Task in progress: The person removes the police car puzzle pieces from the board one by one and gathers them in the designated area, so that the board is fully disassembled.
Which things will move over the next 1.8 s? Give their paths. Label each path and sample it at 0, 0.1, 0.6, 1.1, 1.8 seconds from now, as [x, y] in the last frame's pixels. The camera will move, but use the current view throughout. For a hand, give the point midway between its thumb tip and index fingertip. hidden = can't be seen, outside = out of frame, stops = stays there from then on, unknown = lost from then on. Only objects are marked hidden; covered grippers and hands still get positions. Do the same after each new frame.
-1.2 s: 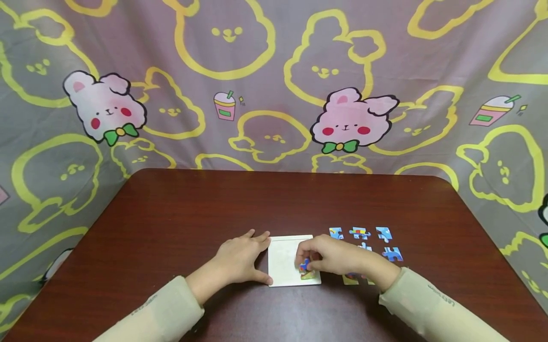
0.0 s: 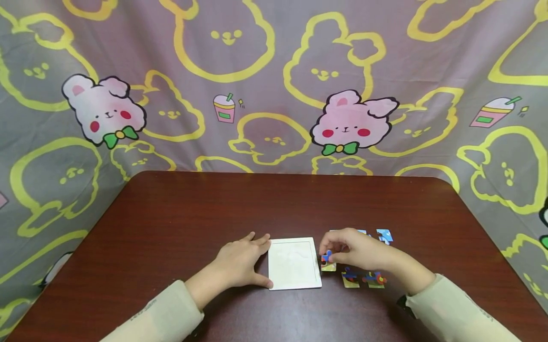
blue and yellow puzzle piece: [328, 261] [332, 261] [349, 260] [370, 262] hidden
right hand: [324, 261] [329, 261] [346, 258] [366, 260] unknown

